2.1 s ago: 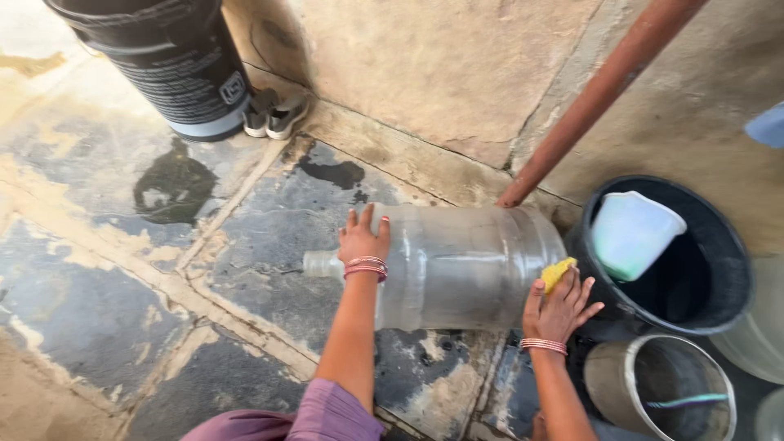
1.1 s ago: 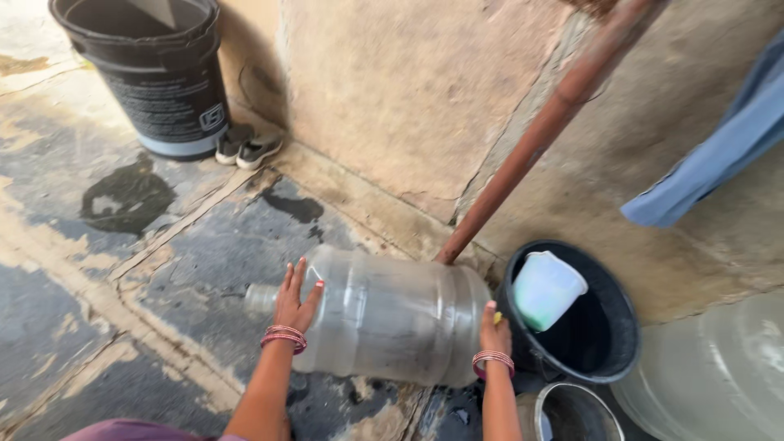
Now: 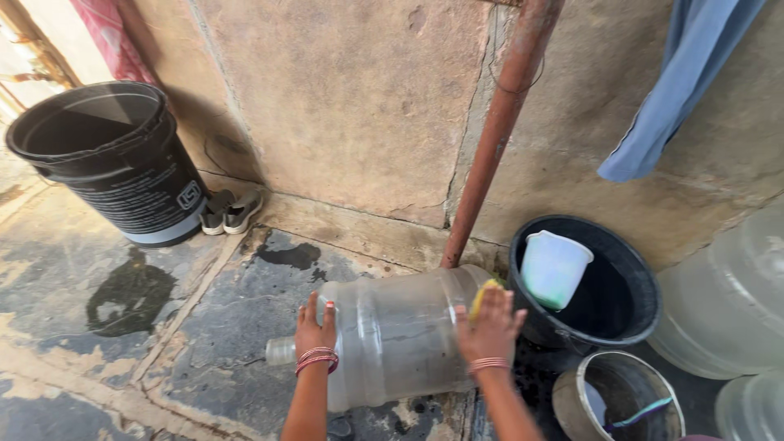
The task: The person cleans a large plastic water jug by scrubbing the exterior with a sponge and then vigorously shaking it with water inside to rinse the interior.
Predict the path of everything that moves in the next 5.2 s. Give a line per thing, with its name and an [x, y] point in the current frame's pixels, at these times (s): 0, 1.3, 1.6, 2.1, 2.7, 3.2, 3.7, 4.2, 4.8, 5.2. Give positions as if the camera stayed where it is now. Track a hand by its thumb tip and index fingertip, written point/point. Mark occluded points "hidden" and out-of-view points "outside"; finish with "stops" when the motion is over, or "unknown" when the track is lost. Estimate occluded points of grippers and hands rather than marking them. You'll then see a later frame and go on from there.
large clear plastic water jug: [394, 337] [403, 346] [431, 334] [400, 332] [401, 333] [408, 354] [433, 341] [403, 327] [414, 336] [414, 341]
yellow sponge: [485, 298] [522, 312] [410, 313] [489, 298] [467, 321] [526, 314] [383, 323] [406, 318] [487, 293] [521, 372]
left hand: [331, 305]/[311, 292] [350, 330]/[300, 328] [364, 314]/[323, 308] [348, 306]/[311, 301] [340, 309]/[306, 299] [322, 336]/[307, 344] [328, 329]/[308, 355] [284, 288]/[281, 283] [438, 303]/[418, 256] [447, 326]/[417, 272]
right hand: [454, 311]/[486, 286] [484, 300]/[513, 301] [370, 342]/[400, 295] [461, 324]/[485, 290] [434, 359]/[456, 328] [492, 305]/[519, 311] [370, 369]/[395, 320] [396, 358]/[425, 308] [428, 254]/[416, 234] [318, 401]/[352, 332]

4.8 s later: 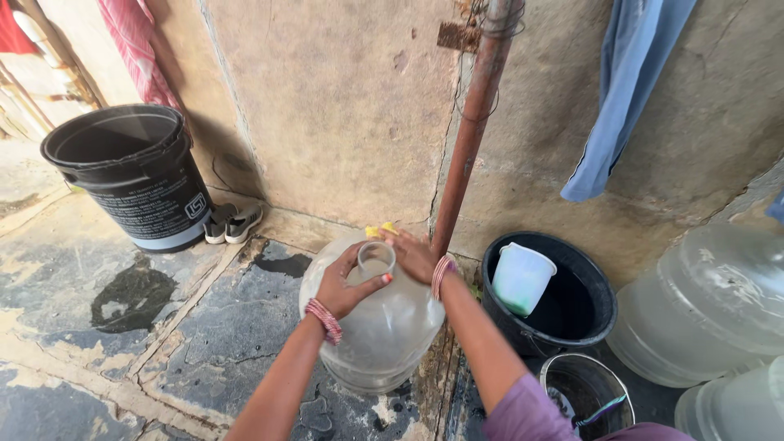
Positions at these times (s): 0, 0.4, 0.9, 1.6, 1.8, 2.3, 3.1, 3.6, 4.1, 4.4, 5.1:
large clear plastic water jug: [374, 312] [369, 310] [370, 313] [379, 308] [381, 303] [367, 292] [364, 291] [356, 285] [370, 344] [381, 300] [398, 321]
yellow sponge: [381, 230] [392, 255] [407, 292] [365, 321] [399, 322] [385, 351] [462, 372] [478, 384] stops
left hand: [388, 280]/[376, 245] [392, 293]/[373, 256] [393, 296]/[378, 260] [393, 284]/[381, 251] [391, 285]/[382, 249] [383, 266]/[364, 246] [362, 271]/[345, 250] [350, 268]/[331, 238] [318, 263]/[306, 244] [270, 373]/[263, 313] [392, 299]/[367, 265]
right hand: [389, 249]/[381, 233] [290, 358]/[320, 304] [365, 355]/[401, 289] [331, 376]/[367, 317] [376, 365]/[395, 321] [363, 375]/[398, 344] [461, 363]/[475, 369] [472, 307]/[454, 319] [468, 338]/[435, 343] [534, 315]/[496, 291] [462, 318]/[448, 326]

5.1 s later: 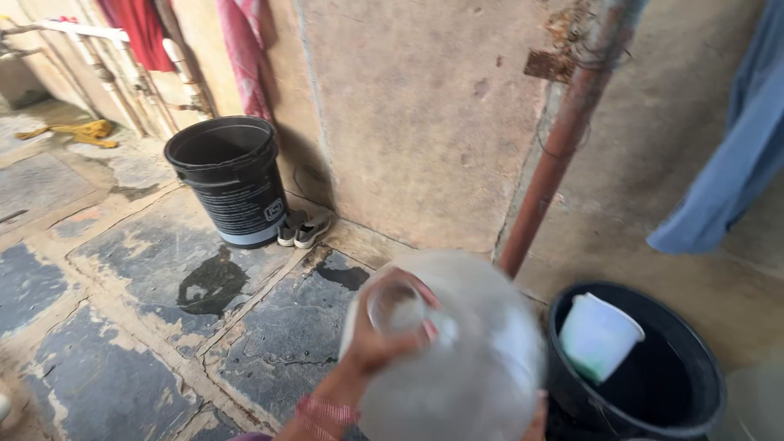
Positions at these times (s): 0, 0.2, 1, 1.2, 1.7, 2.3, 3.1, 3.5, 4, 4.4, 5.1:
large clear plastic water jug: [443, 355] [440, 341] [456, 272] [515, 256] [510, 314] [519, 234] [462, 371] [539, 274] [466, 340] [477, 259] [461, 351]
left hand: [436, 337]/[415, 296] [406, 316]/[399, 286] [264, 243]/[263, 238] [318, 269]/[336, 259] [324, 265]/[337, 295] [281, 238]/[287, 230] [325, 286]/[298, 304] [279, 255]/[284, 240] [315, 256]/[312, 273] [280, 244]/[282, 234] [312, 263]/[315, 294]
right hand: [517, 366]/[500, 371] [518, 369]/[504, 376] [640, 267]/[643, 270] outside [757, 345]/[728, 325] outside/[752, 293] [599, 339]/[610, 375] outside/[740, 296] [639, 316]/[631, 323] [736, 335]/[689, 334] [636, 322]/[615, 327]

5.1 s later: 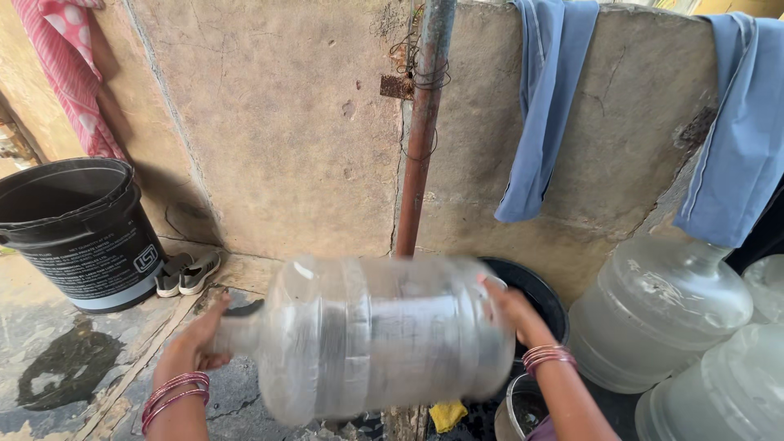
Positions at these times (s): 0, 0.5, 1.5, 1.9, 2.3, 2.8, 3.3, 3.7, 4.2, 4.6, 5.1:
large clear plastic water jug: [380, 337] [389, 220] [383, 257] [444, 242] [386, 326] [398, 240] [375, 292] [380, 331] [392, 254] [387, 350] [423, 235]
left hand: [221, 295]/[229, 327] [184, 267]/[184, 257] [198, 272]/[195, 267] [208, 267]/[214, 267] [243, 298]/[234, 318] [182, 272]/[168, 251] [195, 268]/[208, 286] [225, 303]/[216, 315] [167, 261]/[180, 263] [231, 306]/[230, 331] [195, 283]/[189, 266]
right hand: [497, 276]/[487, 285] [595, 257]/[540, 245] [537, 260]/[525, 256] [583, 242]/[559, 226] [495, 278]/[499, 292] [581, 257]/[546, 239] [542, 267]/[513, 257] [494, 285]/[501, 310] [565, 271]/[537, 246] [487, 290]/[494, 310] [573, 251]/[539, 228]

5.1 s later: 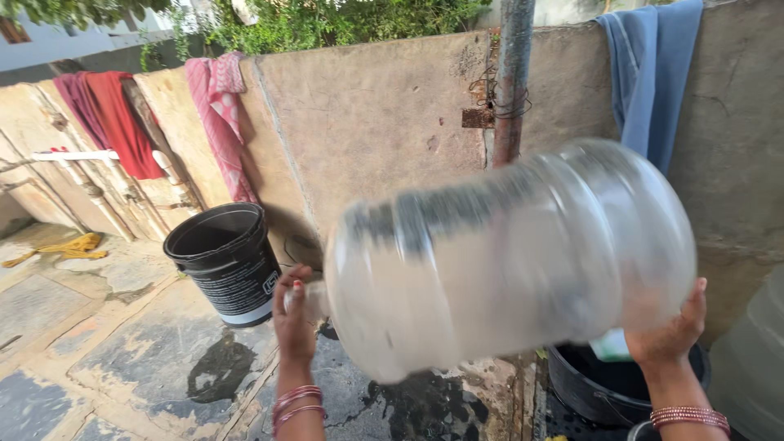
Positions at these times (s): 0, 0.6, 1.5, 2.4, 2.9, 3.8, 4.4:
large clear plastic water jug: [502, 261] [463, 359] [464, 296] [479, 266] [453, 387] [459, 307] [459, 249]
left hand: [300, 291]/[297, 276] [308, 293]/[316, 316] [295, 288]/[310, 292] [281, 278]/[287, 279] [322, 329]/[319, 353] [298, 274]/[317, 292] [295, 281]/[297, 271]
right hand: [678, 288]/[635, 260] [586, 312]/[580, 331] [663, 304]/[616, 287] [676, 291]/[646, 269] [559, 326]/[583, 354] [627, 295]/[594, 297] [664, 291]/[623, 276]

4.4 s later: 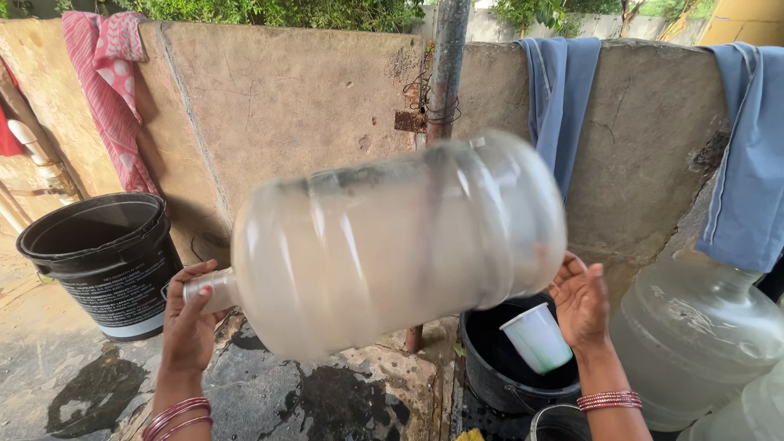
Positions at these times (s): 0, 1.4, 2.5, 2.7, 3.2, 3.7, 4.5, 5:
large clear plastic water jug: [392, 243] [429, 255] [426, 260] [405, 264] [394, 353] [415, 268] [382, 302] [403, 263]
left hand: [211, 289]/[213, 277] [180, 278]/[188, 278] [194, 276]/[198, 277] [206, 273]/[220, 280] [252, 317]/[244, 342] [192, 288]/[193, 286] [223, 304]/[223, 311] [193, 282]/[202, 282]
right hand: [574, 270]/[540, 258] [591, 264]/[555, 241] [598, 258]/[545, 237] [589, 272]/[544, 253] [494, 301]/[504, 318] [592, 266]/[547, 248] [510, 293]/[501, 291] [569, 274]/[530, 258]

